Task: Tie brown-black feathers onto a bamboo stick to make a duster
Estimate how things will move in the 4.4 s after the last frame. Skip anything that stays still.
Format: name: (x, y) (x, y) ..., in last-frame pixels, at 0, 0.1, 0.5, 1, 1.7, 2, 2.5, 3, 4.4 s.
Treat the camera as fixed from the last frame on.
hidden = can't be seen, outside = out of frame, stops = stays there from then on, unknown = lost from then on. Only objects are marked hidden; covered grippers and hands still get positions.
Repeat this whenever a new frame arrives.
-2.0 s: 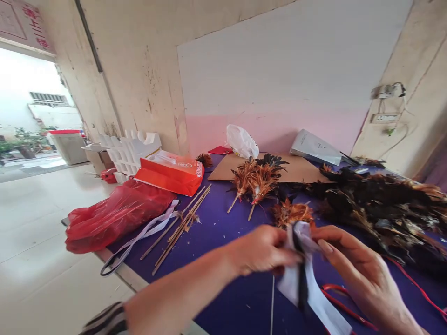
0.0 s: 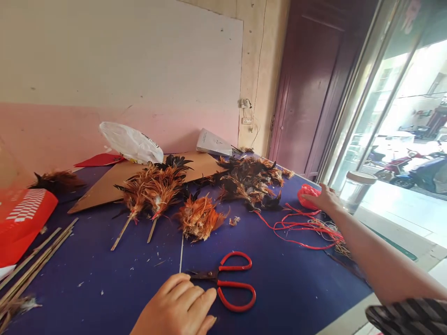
ball of red plastic twine: (308, 196) (305, 192) (293, 174) (278, 188) (241, 223) stops
red-handled scissors: (225, 279) (225, 279) (225, 279) (225, 279) (225, 279) (223, 286) (260, 278) (237, 264) (229, 272)

